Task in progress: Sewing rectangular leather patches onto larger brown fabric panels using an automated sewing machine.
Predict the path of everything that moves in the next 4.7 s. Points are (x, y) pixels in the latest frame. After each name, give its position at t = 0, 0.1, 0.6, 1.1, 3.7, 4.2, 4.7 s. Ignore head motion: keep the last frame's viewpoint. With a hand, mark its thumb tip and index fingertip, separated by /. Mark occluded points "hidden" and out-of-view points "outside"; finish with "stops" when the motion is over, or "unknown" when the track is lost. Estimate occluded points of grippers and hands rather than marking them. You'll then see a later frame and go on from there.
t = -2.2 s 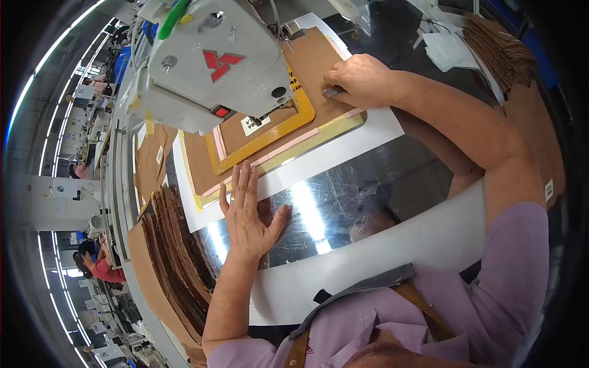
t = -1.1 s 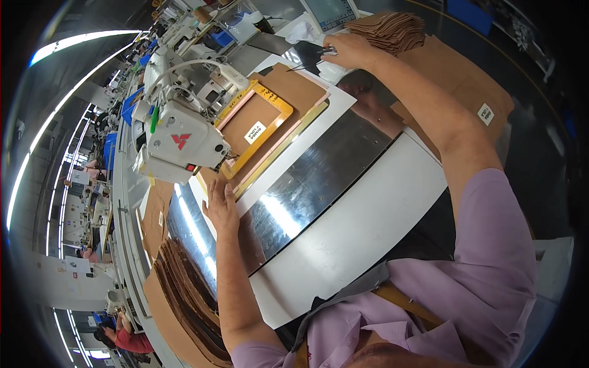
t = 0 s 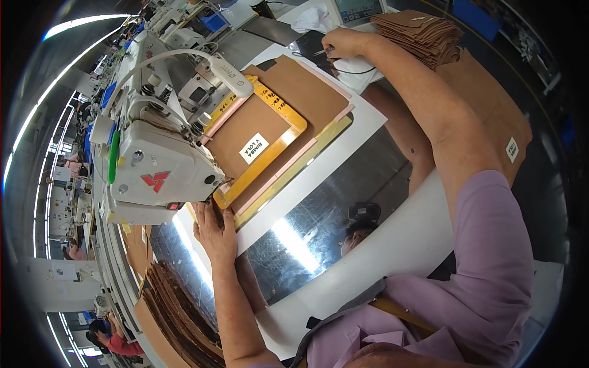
brown fabric panel with sewn labeled pocket: (245, 136) (245, 136) (245, 136) (243, 134) (291, 259) (301, 261) (301, 261)
left hand: (225, 212)/(208, 197) (226, 211)/(209, 196) (226, 210)/(203, 200) (224, 203)/(216, 192) (313, 304)/(299, 302) stops
right hand: (329, 56)/(330, 53) (329, 45)/(331, 42) (299, 68)/(309, 61) (316, 97)/(317, 96) unknown

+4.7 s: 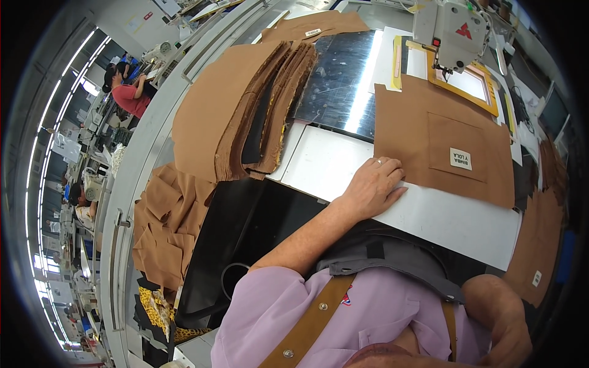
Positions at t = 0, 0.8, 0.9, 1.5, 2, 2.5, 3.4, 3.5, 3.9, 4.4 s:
brown fabric panel with sewn labeled pocket: (452, 139) (452, 139) (452, 139) (452, 139) (452, 139) (445, 154) (435, 156) (435, 155) (438, 158) (494, 175)
left hand: (402, 190)/(401, 174) (396, 200)/(391, 185) (396, 198)/(392, 185) (397, 200)/(399, 182) (365, 155)/(349, 143) (356, 155)/(341, 142) (499, 339)/(489, 350) (497, 340)/(488, 350) (422, 185)/(414, 167) (433, 180)/(425, 174)

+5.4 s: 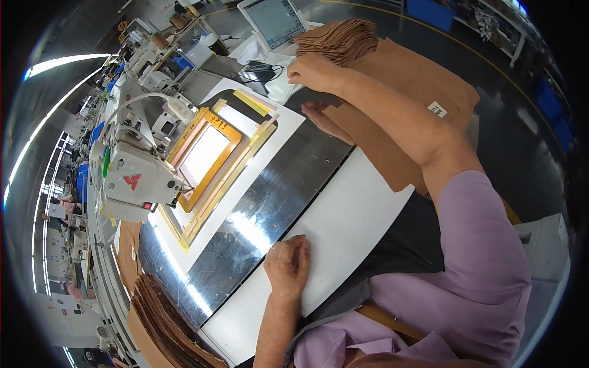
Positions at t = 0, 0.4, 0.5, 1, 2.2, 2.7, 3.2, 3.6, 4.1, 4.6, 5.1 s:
translucent white strip: hidden (301, 74) (318, 73) (322, 78) (245, 200) (230, 225) (221, 186) (221, 182) (220, 177) (219, 180) (222, 176)
left hand: (304, 242)/(300, 239) (311, 247)/(310, 242) (312, 246)/(311, 242) (315, 246)/(313, 242) (262, 229)/(248, 220) (224, 224)/(214, 213) (205, 210)/(204, 214) (233, 212)/(215, 201) (243, 207)/(210, 191) stops
right hand: (293, 81)/(295, 77) (298, 74)/(302, 68) (304, 67)/(308, 62) (321, 68)/(324, 66) (274, 192)/(269, 188) (240, 220)/(242, 208) (238, 166)/(241, 155) (239, 165)/(242, 154) (241, 157)/(238, 141) (241, 197)/(232, 166) (239, 188)/(235, 156)

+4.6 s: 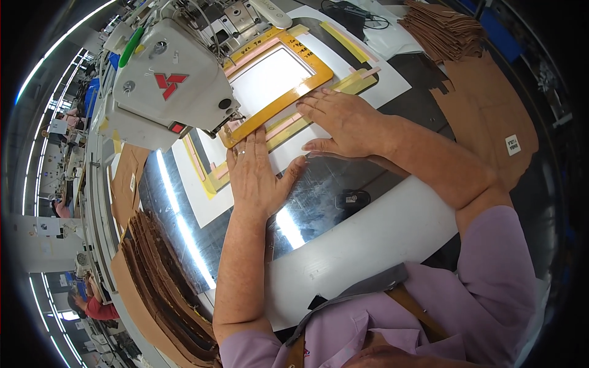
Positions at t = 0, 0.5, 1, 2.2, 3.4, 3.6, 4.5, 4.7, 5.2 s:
plain brown fabric panel: hidden hidden (159, 294) (159, 294) (229, 202) (309, 172) (339, 206) (331, 195) (328, 166)
left hand: (305, 159)/(258, 125) (303, 156)/(257, 127) (300, 154)/(256, 128) (251, 160)/(211, 149) (275, 247)/(272, 246) (372, 241)/(372, 231) (275, 165)/(261, 151) (243, 167)/(237, 168) (225, 139)/(220, 147)
right hand: (306, 147)/(303, 105) (307, 135)/(307, 95) (310, 125)/(318, 92) (315, 102)/(331, 69) (328, 78)/(326, 90) (350, 77)/(335, 104) (334, 148)/(339, 136) (348, 111)/(355, 109) (333, 71)/(342, 72)

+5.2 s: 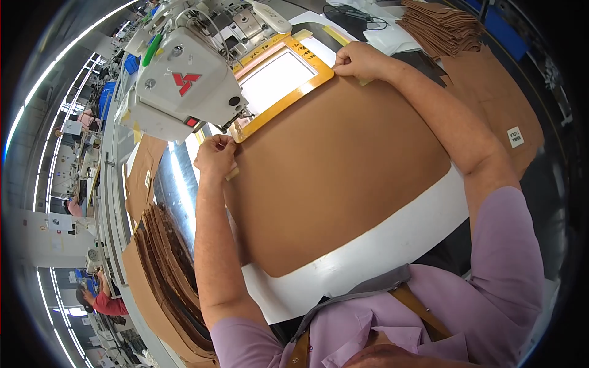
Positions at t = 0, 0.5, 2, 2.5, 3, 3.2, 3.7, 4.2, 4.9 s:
plain brown fabric panel: (336, 166) (286, 113) (270, 102) (271, 94) (269, 92) (275, 84) (280, 77) (278, 81) (274, 82)
left hand: (236, 138)/(231, 146) (208, 111)/(198, 105) (225, 161)/(213, 149) (225, 162)/(222, 145) (219, 169)/(222, 153) (215, 177)/(221, 160) (210, 185)/(220, 177) (223, 169)/(208, 152) (225, 160)/(201, 144)
right hand: (336, 72)/(344, 73) (294, 41)/(301, 38) (343, 57)/(343, 38) (339, 58)/(339, 38) (341, 60)/(340, 37) (341, 67)/(338, 38) (363, 60)/(344, 45) (344, 75)/(338, 47) (343, 72)/(337, 43)

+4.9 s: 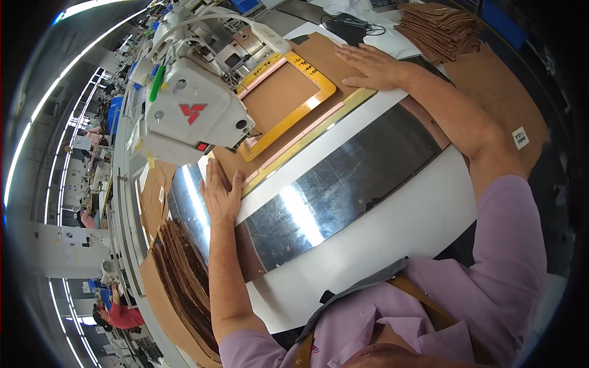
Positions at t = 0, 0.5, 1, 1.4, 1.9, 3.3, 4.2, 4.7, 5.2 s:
brown rectangular patch with white label: hidden hidden hidden hidden hidden (425, 17) (340, 164) (340, 181) (336, 160)
left hand: (236, 174)/(212, 160) (239, 172)/(219, 157) (246, 176)/(224, 162) (245, 175)/(223, 162) (243, 177)/(221, 165) (237, 182)/(219, 172) (300, 177)/(274, 159) (296, 165)/(292, 162) (283, 152)/(282, 154)
right hand: (345, 82)/(338, 52) (347, 74)/(346, 60) (354, 67)/(356, 62) (354, 64)/(358, 58) (352, 67)/(356, 59) (426, 19)/(428, 16) (331, 213)/(329, 204) (309, 165)/(308, 155) (301, 135)/(305, 130)

